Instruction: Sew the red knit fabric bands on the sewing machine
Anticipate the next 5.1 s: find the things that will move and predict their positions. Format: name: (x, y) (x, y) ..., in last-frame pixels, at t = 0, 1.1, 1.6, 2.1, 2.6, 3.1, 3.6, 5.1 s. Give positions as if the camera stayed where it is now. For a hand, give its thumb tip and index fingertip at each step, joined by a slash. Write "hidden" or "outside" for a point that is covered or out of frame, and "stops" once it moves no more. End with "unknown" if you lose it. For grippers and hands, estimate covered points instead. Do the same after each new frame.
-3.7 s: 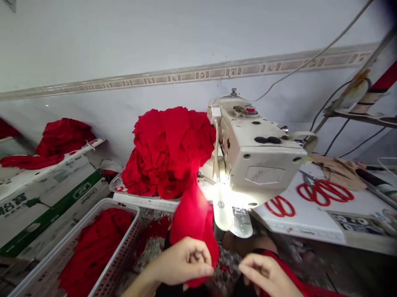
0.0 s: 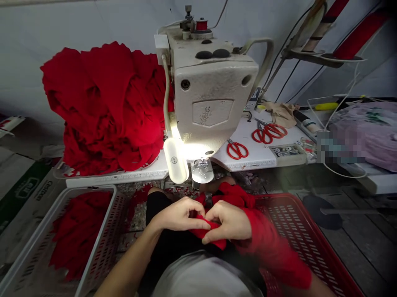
red knit garment: (208, 227) (202, 191) (205, 186) (197, 195) (207, 205) (207, 203) (198, 214) (201, 185)
right hand: (202, 239)/(218, 233) (215, 170)/(216, 176) (218, 166)/(219, 175) (199, 208)/(201, 208) (194, 223)/(194, 226) (233, 170)/(234, 173) (199, 205)/(203, 210) (219, 173)/(217, 177)

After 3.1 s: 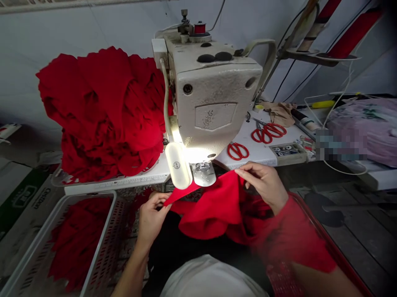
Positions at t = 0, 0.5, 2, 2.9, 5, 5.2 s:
red knit garment: (211, 206) (202, 219) (204, 188) (207, 218) (200, 192) (191, 197)
left hand: (174, 201)/(171, 200) (199, 209)/(198, 212) (189, 176)/(189, 175) (193, 209)/(194, 210) (181, 182)/(178, 184) (176, 189)/(176, 193)
right hand: (236, 172)/(237, 175) (203, 209)/(207, 213) (221, 175)/(220, 179) (198, 222)/(203, 240) (222, 176)/(220, 177) (213, 189)/(212, 192)

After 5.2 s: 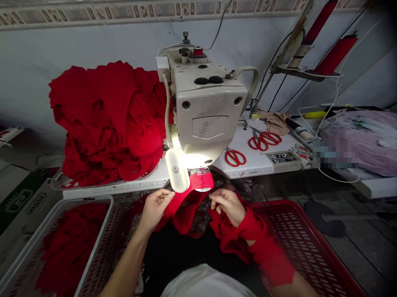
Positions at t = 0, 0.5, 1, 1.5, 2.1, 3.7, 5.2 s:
red knit garment: (189, 202) (208, 212) (231, 223) hidden hidden hidden hidden
red knit garment: (115, 94) (115, 94) (115, 94) (170, 216) (174, 206) (205, 212) (202, 196)
left hand: (174, 194)/(174, 198) (144, 168)/(148, 165) (123, 147)/(123, 147) (163, 198)/(164, 204) (171, 193)/(169, 188) (192, 196)/(197, 198) (190, 182)/(190, 185)

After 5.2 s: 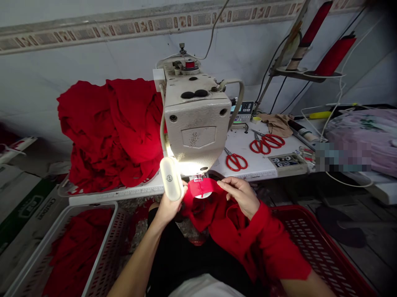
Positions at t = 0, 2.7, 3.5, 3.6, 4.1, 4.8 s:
red knit garment: (202, 202) (203, 202) (200, 234) (200, 244) (190, 220) (202, 225)
left hand: (189, 189)/(189, 191) (184, 188)/(183, 191) (188, 239)/(180, 246) (178, 237)/(169, 244) (169, 227)/(165, 234) (192, 211)/(197, 209)
right hand: (220, 183)/(220, 185) (218, 185)/(219, 191) (204, 248)/(208, 249) (214, 241)/(218, 245) (214, 194)/(213, 194) (206, 208)/(207, 215)

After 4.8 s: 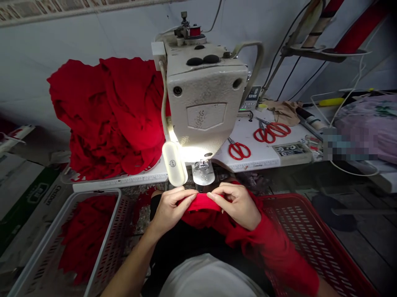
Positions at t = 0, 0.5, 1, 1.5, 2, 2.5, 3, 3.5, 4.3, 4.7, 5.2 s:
red knit garment: (203, 210) (202, 197) (205, 200) (202, 201) (206, 185) (202, 187) (189, 190) (210, 230) (204, 208) (202, 202) (206, 187)
left hand: (194, 197)/(199, 195) (194, 178)/(191, 183) (194, 187)/(197, 185) (194, 184)/(196, 188) unknown
right hand: (208, 194)/(209, 201) (211, 176)/(216, 183) (214, 183)/(218, 191) (212, 180)/(215, 187) (216, 163)/(219, 170) (220, 172)/(219, 174) (195, 201)/(195, 194) (203, 250)/(221, 246) (213, 194)/(213, 200) (216, 184)/(215, 188) (220, 167)/(221, 172)

